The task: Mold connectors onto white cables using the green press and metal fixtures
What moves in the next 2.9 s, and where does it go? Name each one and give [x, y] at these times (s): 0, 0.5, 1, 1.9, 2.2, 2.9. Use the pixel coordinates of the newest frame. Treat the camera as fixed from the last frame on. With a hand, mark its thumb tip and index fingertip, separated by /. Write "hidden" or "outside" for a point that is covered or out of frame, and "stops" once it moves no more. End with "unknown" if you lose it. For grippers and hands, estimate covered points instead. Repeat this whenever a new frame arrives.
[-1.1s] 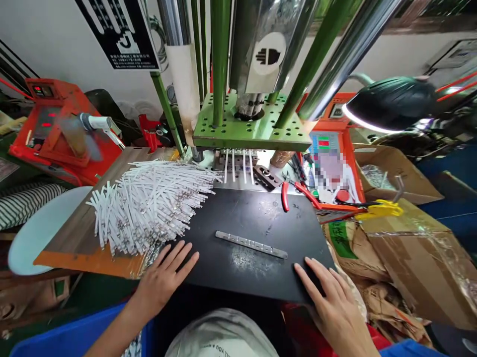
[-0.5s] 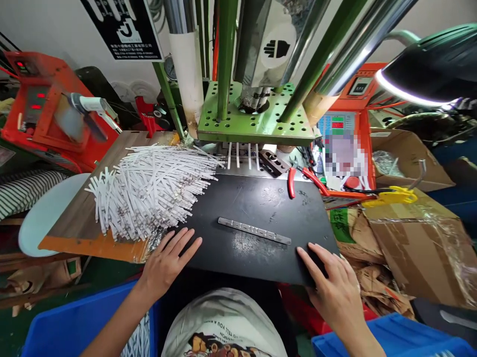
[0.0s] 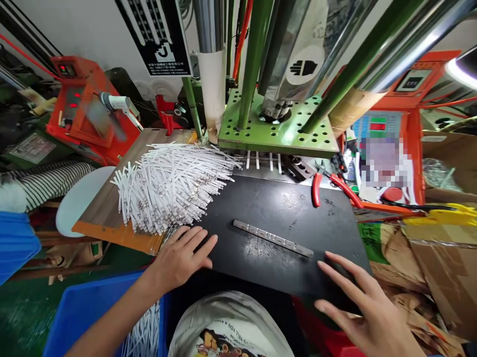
slotted metal fixture bar: [273, 238] [273, 238] [262, 238] stops
white cable: hidden hidden [227, 256] [265, 262] stops
white cable: hidden hidden [283, 228] [284, 260] stops
white cable: hidden hidden [239, 183] [239, 183] [241, 184] [303, 282]
left hand: [207, 249]/[215, 234] [204, 210]/[208, 216] [243, 223]/[251, 218] [225, 221]/[233, 218] [225, 216]/[224, 222] [246, 231]/[252, 232]
right hand: [315, 285]/[313, 256] [235, 190]/[236, 190] [280, 229]/[276, 232] [265, 211]/[259, 215] [258, 193]/[256, 193] [288, 250]/[279, 250]

